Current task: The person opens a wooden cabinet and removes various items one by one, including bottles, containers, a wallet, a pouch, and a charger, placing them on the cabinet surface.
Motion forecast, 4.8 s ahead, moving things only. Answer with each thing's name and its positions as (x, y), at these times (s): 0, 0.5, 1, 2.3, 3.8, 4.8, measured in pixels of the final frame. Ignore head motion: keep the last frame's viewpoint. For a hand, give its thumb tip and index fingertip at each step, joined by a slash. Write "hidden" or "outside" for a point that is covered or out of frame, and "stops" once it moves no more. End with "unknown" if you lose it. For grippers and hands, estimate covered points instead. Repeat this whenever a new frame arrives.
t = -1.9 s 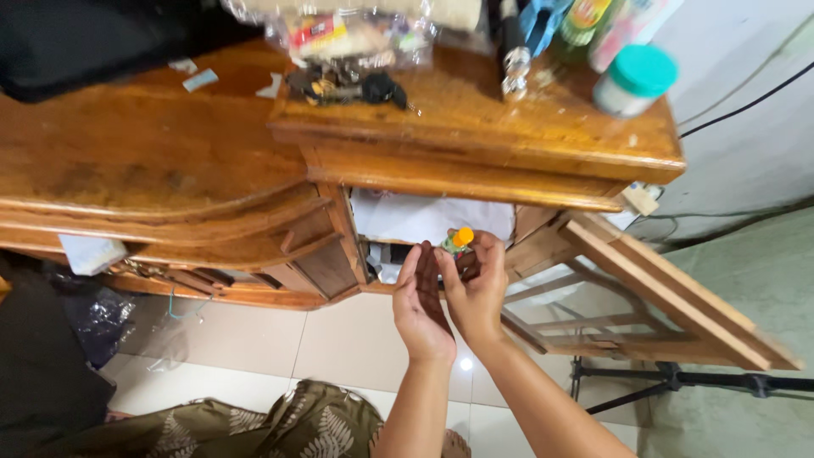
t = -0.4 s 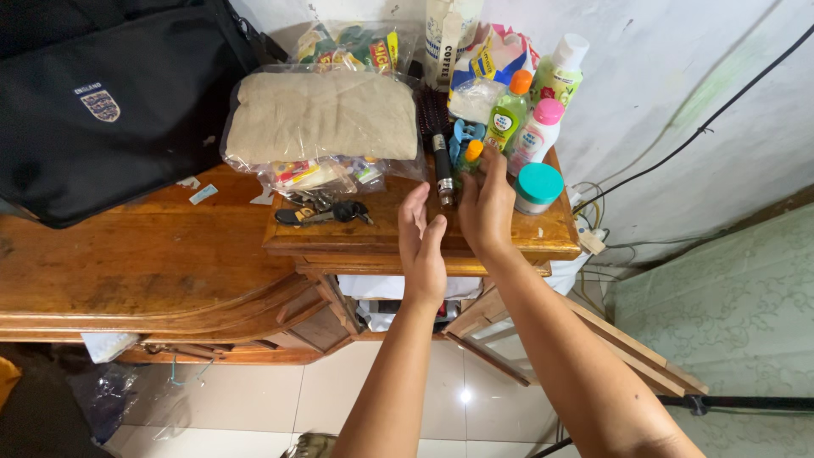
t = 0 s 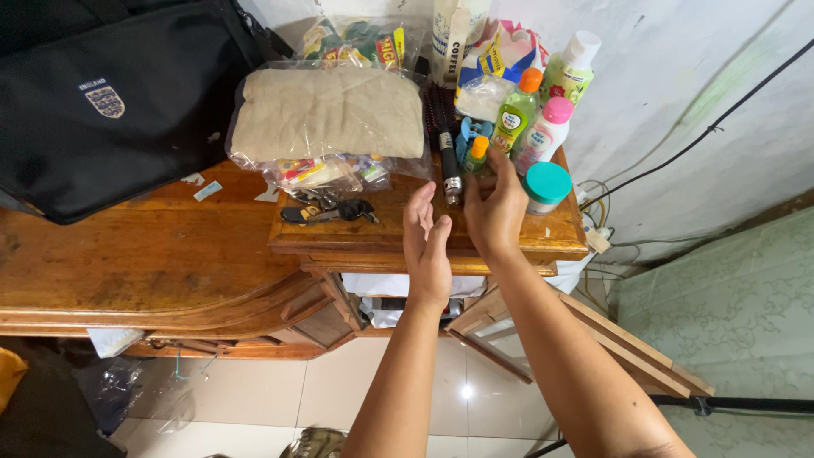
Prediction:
red and pink flower-shaped toy: hidden hidden hidden (369, 240) (390, 312) (389, 327)
left hand: (446, 220)/(429, 184) (445, 221)/(429, 186) (411, 248)/(419, 215) (354, 312)/(369, 289) (355, 323)/(369, 315) (348, 323)/(350, 309)
right hand: (470, 179)/(489, 152) (471, 181)/(489, 162) (512, 243)/(525, 234) (397, 280)/(399, 275) (413, 345)/(418, 316) (457, 355)/(451, 307)

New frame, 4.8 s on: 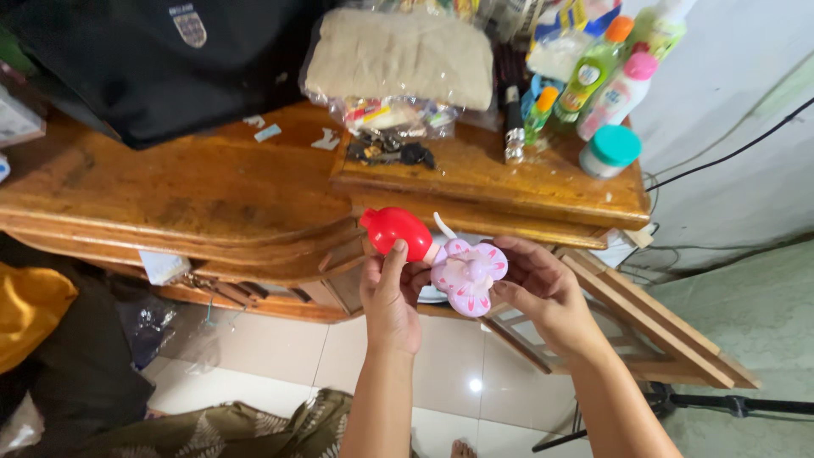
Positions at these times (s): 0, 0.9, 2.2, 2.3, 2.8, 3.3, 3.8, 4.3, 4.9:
red and pink flower-shaped toy: (434, 256) (386, 143) (396, 4) outside (405, 13) (405, 13) hidden hidden hidden
left hand: (398, 244)/(398, 237) (343, 138)/(322, 125) (353, 26)/(330, 10) (354, 32)/(334, 13) (303, 135)/(316, 108) (338, 231)/(359, 215) (401, 293)/(417, 277) (421, 301)/(435, 292) (411, 293)/(422, 285)
right hand: (498, 286)/(495, 244) (445, 171)/(458, 142) (442, 17)/outside (438, 18)/outside (437, 113)/(437, 103) (465, 224)/(466, 217) (508, 281)/(507, 271) (482, 294)/(481, 291) (445, 290)/(445, 287)

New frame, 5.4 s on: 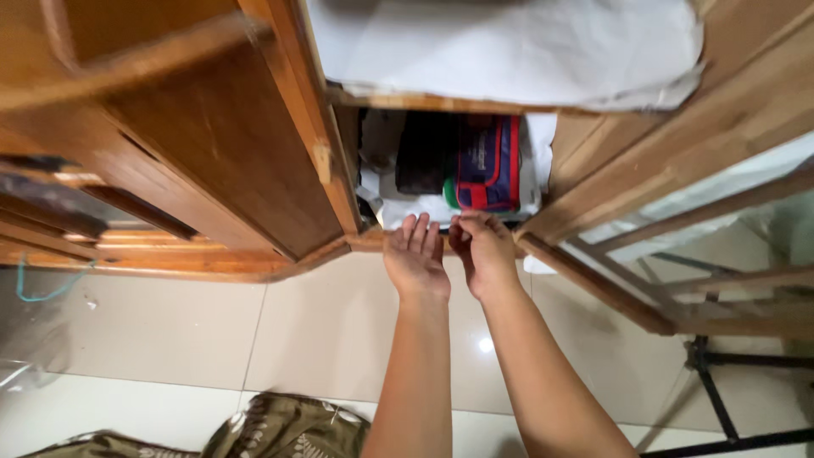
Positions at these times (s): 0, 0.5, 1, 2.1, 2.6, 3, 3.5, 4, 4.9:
dark checkered long wallet: (426, 153) (426, 153) (417, 157) (534, 200) hidden hidden hidden hidden hidden
left hand: (397, 231)/(412, 214) (377, 202)/(394, 189) (380, 198)/(396, 190) (471, 155)/(457, 135) (498, 5)/(471, 4) unknown
right hand: (463, 220)/(468, 217) (447, 192)/(445, 195) (433, 187)/(437, 185) (580, 155)/(582, 128) outside unknown

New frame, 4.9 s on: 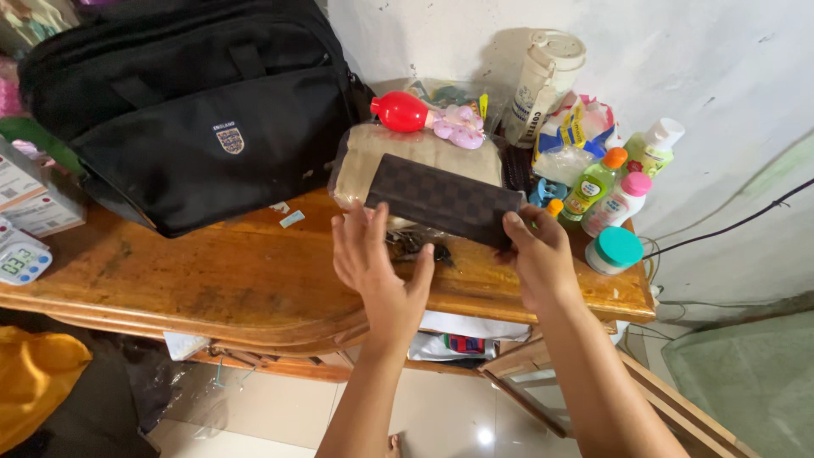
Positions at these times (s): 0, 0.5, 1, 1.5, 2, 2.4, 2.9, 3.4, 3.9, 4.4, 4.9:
dark checkered long wallet: (445, 201) (428, 160) (431, 160) (424, 157) stops
left hand: (428, 246)/(382, 206) (431, 212)/(418, 169) (438, 213)/(424, 173) (441, 217)/(426, 178) (447, 216)/(429, 174) (473, 248)/(457, 206) (526, 350)/(505, 305) (494, 379)/(478, 353) (440, 372)/(452, 363) (437, 359)/(446, 350) (426, 349)/(435, 340)
right hand: (510, 213)/(509, 209) (483, 163)/(483, 163) (480, 169)/(508, 153) (453, 171)/(465, 145) (459, 172)/(477, 142) (490, 219)/(503, 188) (560, 327)/(566, 305) (549, 367)/(547, 363) (484, 367)/(482, 362) (467, 360)/(466, 359) (464, 352)/(463, 351)

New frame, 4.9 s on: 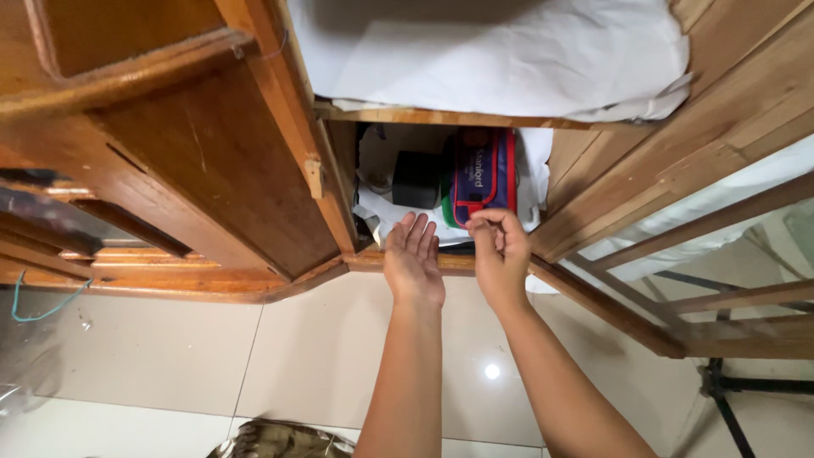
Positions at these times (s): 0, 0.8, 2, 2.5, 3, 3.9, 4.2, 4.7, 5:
small black square box: (417, 179) (417, 179) (423, 213) (417, 235) outside hidden hidden hidden hidden
left hand: (393, 228)/(412, 213) (377, 191)/(384, 188) (403, 223)/(396, 216) (387, 261)/(381, 250) (347, 207)/(346, 189) unknown
right hand: (476, 220)/(474, 219) (453, 188)/(445, 194) (439, 234)/(440, 234) (443, 258)/(458, 260) (557, 193)/(556, 192) unknown

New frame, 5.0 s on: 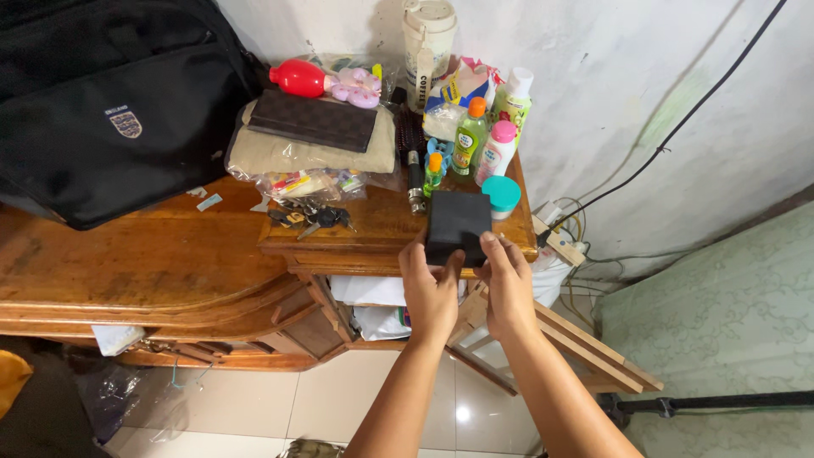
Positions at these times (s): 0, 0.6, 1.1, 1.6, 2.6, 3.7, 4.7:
small black square box: (458, 228) (450, 206) (453, 201) (453, 201) hidden hidden hidden
left hand: (461, 255)/(431, 233) (454, 234)/(417, 216) (448, 232)/(406, 218) (359, 296)/(362, 286) (373, 333)/(383, 324) (389, 319)/(401, 311) (377, 324)/(398, 313)
right hand: (488, 236)/(481, 237) (470, 235)/(476, 225) (476, 248)/(492, 235) (457, 297)/(467, 286) (415, 326)/(417, 321) (435, 316)/(433, 316) (434, 311)/(436, 312)

